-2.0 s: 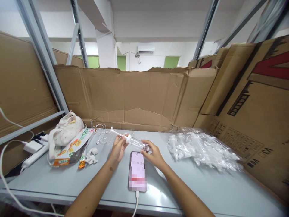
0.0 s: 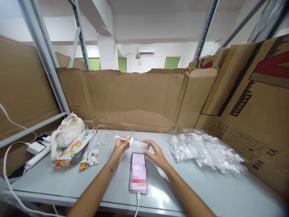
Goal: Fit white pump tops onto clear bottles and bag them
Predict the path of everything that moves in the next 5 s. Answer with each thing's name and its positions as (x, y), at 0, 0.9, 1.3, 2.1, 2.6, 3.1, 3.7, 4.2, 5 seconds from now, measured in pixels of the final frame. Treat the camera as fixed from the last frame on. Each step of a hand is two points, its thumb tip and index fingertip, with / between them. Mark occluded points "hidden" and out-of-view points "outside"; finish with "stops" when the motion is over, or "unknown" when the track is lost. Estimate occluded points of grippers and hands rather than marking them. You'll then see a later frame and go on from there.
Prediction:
clear ribbed bottle: (141, 145) (141, 147) (141, 148) (170, 135) (168, 131) (163, 138) (165, 134) (174, 130) (155, 136)
white pump top: (126, 140) (127, 140) (128, 141) (160, 135) (167, 145) (166, 153) (171, 158) (166, 147) (157, 160)
clear plastic bag: (122, 137) (122, 137) (122, 137) (123, 138) (125, 142) (124, 142) (125, 140) (121, 125) (138, 129)
left hand: (129, 140)/(127, 139) (132, 146)/(128, 138) (132, 145)/(128, 138) (121, 146)/(122, 142) (128, 149)/(135, 147) (130, 150)/(131, 149) (124, 144)/(128, 139) (122, 138)/(121, 135) (134, 145)/(134, 140)
right hand: (143, 151)/(143, 142) (147, 144)/(143, 155) (147, 143)/(143, 156) (167, 136)/(172, 132) (165, 130)/(168, 126) (160, 137)/(162, 133) (164, 134)/(168, 130) (172, 131)/(170, 129) (159, 139)/(148, 135)

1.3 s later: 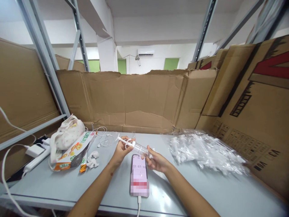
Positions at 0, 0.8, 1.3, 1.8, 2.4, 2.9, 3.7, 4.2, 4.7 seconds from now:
clear ribbed bottle: (142, 149) (171, 136) (169, 132) (163, 139) (166, 135) (174, 131) (155, 137) (163, 134) (157, 136)
white pump top: (128, 142) (160, 137) (167, 146) (167, 155) (172, 159) (166, 149) (158, 162) (160, 158) (158, 157)
clear plastic bag: (122, 138) (123, 139) (126, 143) (125, 144) (125, 141) (121, 126) (138, 130) (144, 125) (134, 132)
left hand: (133, 146)/(129, 140) (121, 147)/(123, 144) (128, 151)/(135, 149) (131, 151)/(131, 150) (124, 146)/(128, 140) (122, 139)/(121, 137) (134, 147)/(134, 142) (131, 147)/(131, 146) (116, 135)/(116, 135)
right hand: (147, 145)/(143, 158) (167, 137)/(172, 133) (165, 131)/(169, 127) (161, 139)/(163, 134) (165, 136)/(168, 131) (172, 132)/(170, 130) (159, 140)/(148, 136) (167, 137)/(155, 131) (158, 139)/(152, 134)

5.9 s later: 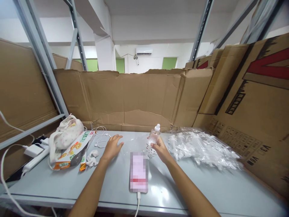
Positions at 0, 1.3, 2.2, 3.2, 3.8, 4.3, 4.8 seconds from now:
clear ribbed bottle: (155, 135) (150, 135) (138, 151) (138, 150) (139, 147) (140, 156) (135, 154)
white pump top: (150, 148) (149, 148) (148, 157) (148, 154) (153, 147) (148, 156) (144, 150)
clear plastic bag: (128, 144) (131, 146) (132, 148) (132, 148) (132, 143) (138, 153) (137, 151)
left hand: (122, 142)/(123, 138) (125, 158)/(129, 152) (122, 141)/(124, 142) (138, 151)/(140, 152) (141, 159)/(148, 150) (138, 149)/(141, 148) (137, 138)/(140, 138)
right hand: (151, 143)/(151, 134) (149, 142)/(147, 136) (144, 161)/(142, 149) (144, 157)/(145, 142) (151, 153)/(150, 147) (153, 142)/(145, 141) (149, 147)/(147, 143)

